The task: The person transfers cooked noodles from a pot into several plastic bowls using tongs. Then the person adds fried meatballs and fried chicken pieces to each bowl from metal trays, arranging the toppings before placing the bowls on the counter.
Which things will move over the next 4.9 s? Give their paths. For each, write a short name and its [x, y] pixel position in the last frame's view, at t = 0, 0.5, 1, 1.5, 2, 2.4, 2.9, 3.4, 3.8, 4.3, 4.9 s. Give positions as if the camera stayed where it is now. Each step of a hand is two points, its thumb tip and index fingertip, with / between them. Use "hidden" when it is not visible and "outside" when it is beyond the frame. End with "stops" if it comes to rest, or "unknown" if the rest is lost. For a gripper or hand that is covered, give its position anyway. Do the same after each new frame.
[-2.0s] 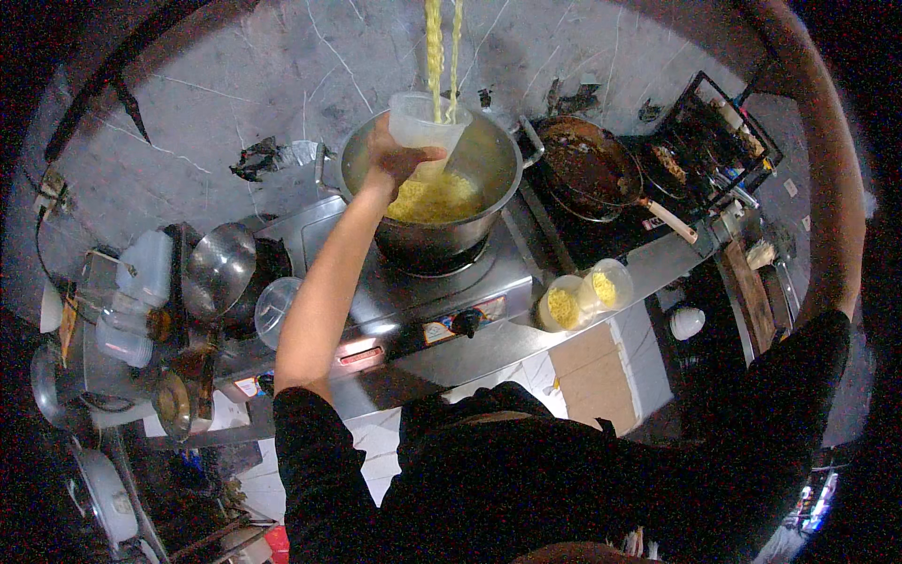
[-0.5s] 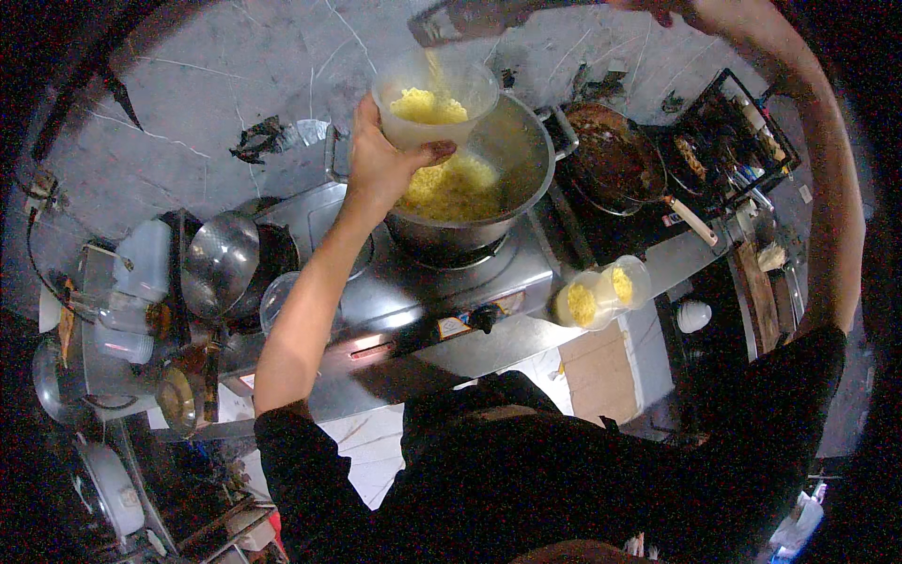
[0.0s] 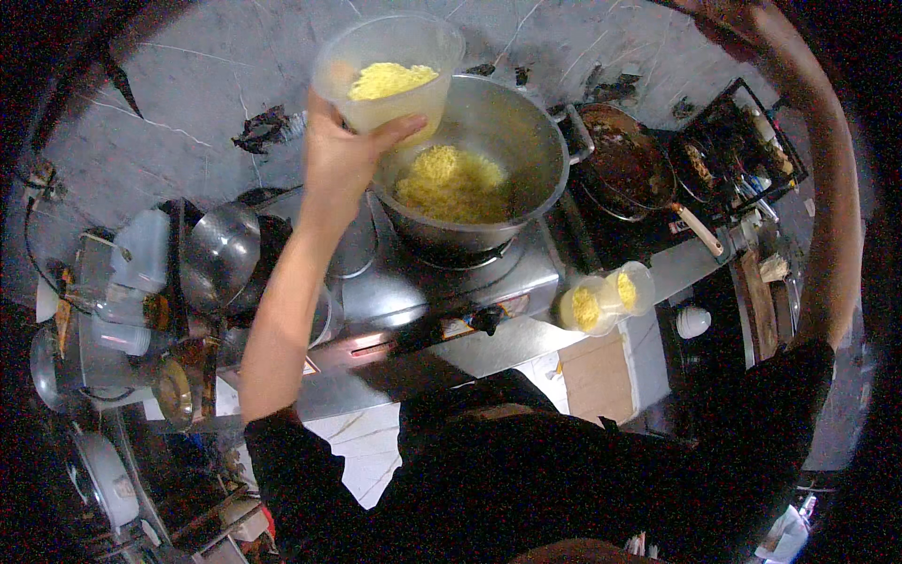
metal tongs: [502, 116] [493, 168] [561, 1] [547, 6] [532, 12] [517, 17] [545, 99] [543, 64] [539, 23] [636, 191] [656, 255]
clear plastic bowl: [390, 78] [338, 107] [341, 91] [395, 128] [482, 102] [413, 109] [427, 107] [402, 125] [421, 95] [462, 106] [529, 349]
cooked yellow noodles: [451, 188] [451, 188] [501, 50] [504, 24] [506, 2] [450, 186] stops
left hand: [425, 122]/[369, 69] [363, 169]/[306, 105] [368, 134]/[325, 90] [405, 165]/[365, 111] [494, 142]/[469, 104] [432, 140]/[399, 92] [436, 147]/[401, 92] [408, 161]/[378, 112] [443, 130]/[404, 89] [488, 163]/[432, 90] [537, 371]/[496, 340]
right hand: [696, 3]/[703, 25] [538, 160]/[535, 145] [701, 26]/[684, 15] unknown

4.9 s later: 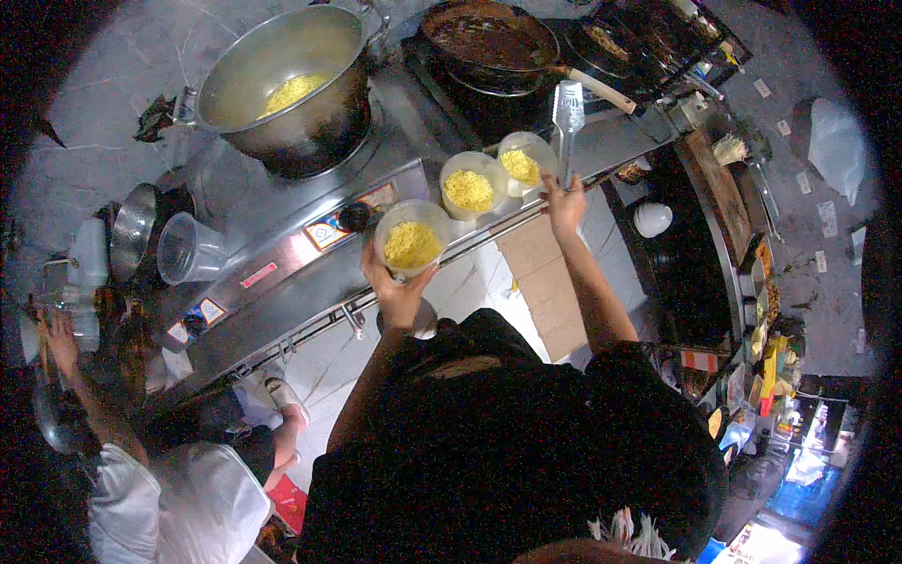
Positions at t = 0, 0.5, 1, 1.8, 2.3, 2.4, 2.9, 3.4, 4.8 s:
metal tongs: [567, 130] [623, 139] [514, 134] [569, 140] [307, 45] [324, 62] [329, 52] [305, 53] outside
clear plastic bowl: [411, 240] [430, 227] [435, 225] [477, 181] stops
clear plastic bowl: [193, 250] [193, 250] [193, 250] [193, 250] [193, 250] [193, 250] [188, 260] [183, 260] [127, 120]
clear plastic bowl: [471, 186] [471, 186] [484, 183] [528, 162] stops
clear plastic bowl: [524, 162] [575, 166] [581, 151] stops
cooked yellow noodles: [293, 94] [293, 94] [293, 94] [293, 94] [293, 94] [293, 94] [293, 94] [293, 94] [252, 30]
left hand: [435, 266]/[383, 239] [453, 255]/[399, 227] [449, 255]/[397, 230] [390, 241]/[334, 241] [228, 253]/[168, 299] [230, 251]/[167, 293] [228, 267]/[168, 278] [223, 268]/[165, 291] [155, 130]/[101, 130]
right hand: [546, 173]/[557, 175] [590, 179]/[600, 176] [502, 196]/[516, 184] [555, 183]/[564, 183] [359, 29]/[382, 5] [341, 44]/[364, 28] [353, 38]/[380, 10] [325, 36]/[361, 19] outside

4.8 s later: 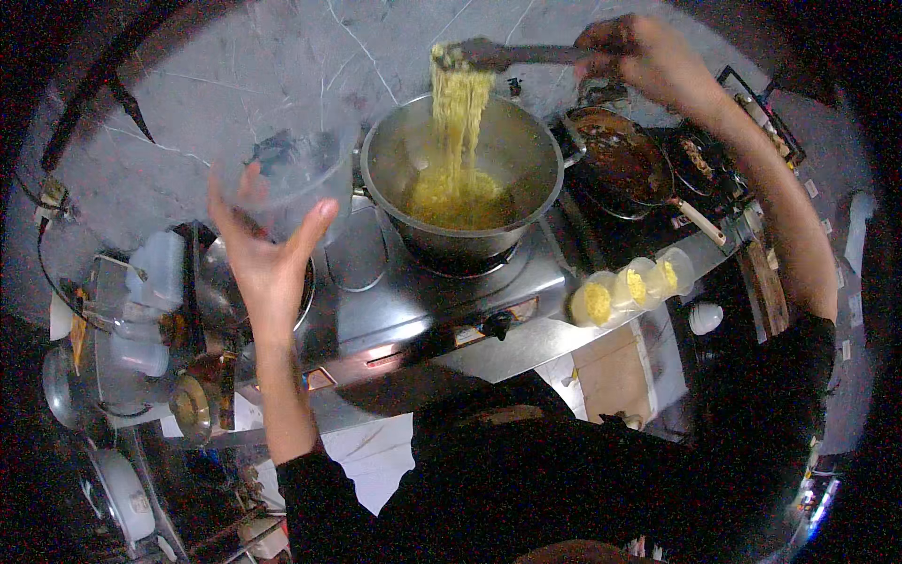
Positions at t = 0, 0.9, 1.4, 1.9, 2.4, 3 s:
metal tongs: [514, 56] [507, 78] [503, 89] [568, 49] [536, 64] [426, 27]
clear plastic bowl: [285, 172] [442, 130] [438, 112] [445, 113] [405, 105] [399, 93]
cooked yellow noodles: [458, 120] [490, 45] [435, 100] [461, 196] stops
left hand: [332, 204]/[230, 164] [453, 153]/[421, 94] [454, 146]/[411, 91] [456, 147]/[417, 89] [414, 144]/[372, 81] [420, 137]/[364, 81]

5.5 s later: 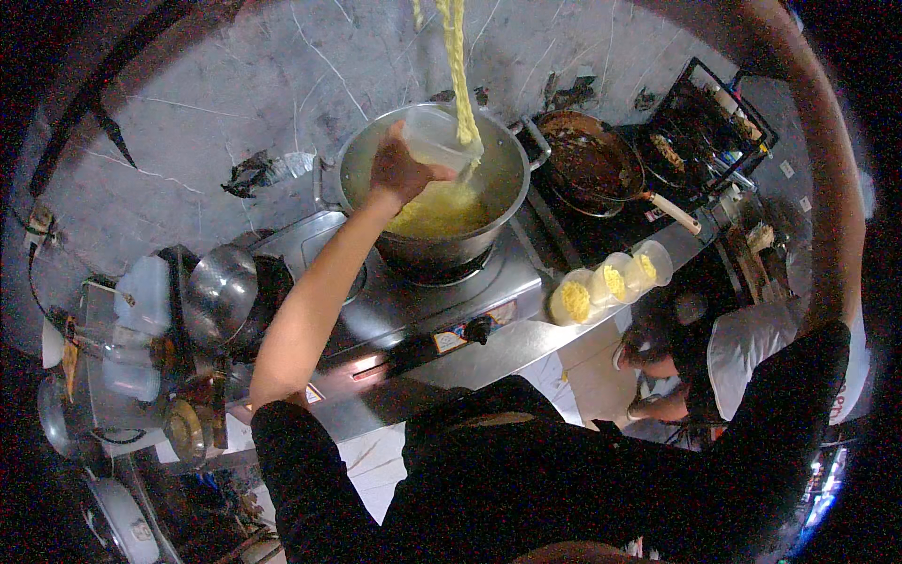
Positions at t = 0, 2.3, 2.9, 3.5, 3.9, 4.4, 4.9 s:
metal tongs: hidden hidden [464, 124] [529, 93] [487, 141] hidden hidden
clear plastic bowl: [437, 145] [427, 146] [448, 173] [396, 141] [392, 135] [396, 151] [424, 149]
cooked yellow noodles: hidden hidden [436, 211] [436, 211] [436, 211] [467, 74] hidden
left hand: [450, 171]/[422, 124] [443, 184]/[411, 132] [456, 194]/[409, 134] [403, 168]/[368, 105] [400, 163]/[363, 94] [402, 182]/[366, 111] [434, 177]/[396, 115]

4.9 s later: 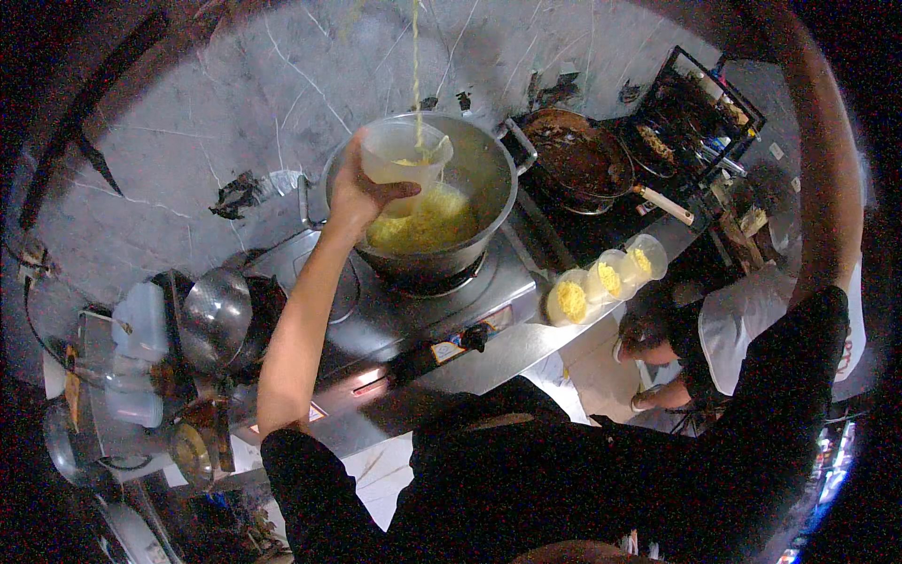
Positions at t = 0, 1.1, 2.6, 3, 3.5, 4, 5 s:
metal tongs: hidden [479, 151] [446, 132] [419, 218] [431, 203] [437, 222] hidden
clear plastic bowl: [404, 162] [344, 169] [299, 159] [257, 308] [267, 364] [295, 352] [309, 203]
cooked yellow noodles: hidden [409, 226] [409, 226] [409, 226] [409, 226] [409, 226] [437, 74]
left hand: [417, 190]/[374, 130] [327, 198]/[312, 144] [320, 201]/[258, 151] [288, 352]/[215, 320] [290, 393]/[229, 377] [327, 386]/[261, 361] [331, 240]/[265, 177]

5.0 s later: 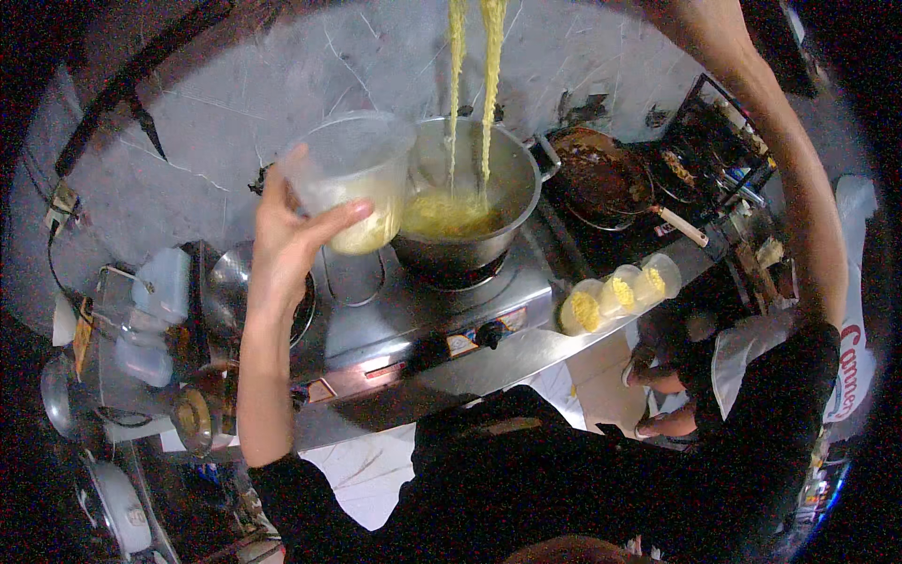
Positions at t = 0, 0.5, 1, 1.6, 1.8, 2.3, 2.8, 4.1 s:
metal tongs: hidden hidden hidden [503, 78] [539, 71] [513, 141] hidden [474, 206]
clear plastic bowl: [352, 179] [425, 175] [442, 159] [437, 157] [433, 151] [410, 144] [430, 144] [307, 321]
cooked yellow noodles: [476, 78] [462, 74] [450, 71] [444, 221] stops
left hand: [370, 212]/[313, 153] [437, 197]/[416, 144] [448, 179]/[408, 142] [450, 174]/[419, 134] [450, 173]/[411, 136] [433, 165]/[385, 125] [443, 171]/[404, 125] [330, 352]/[268, 328]

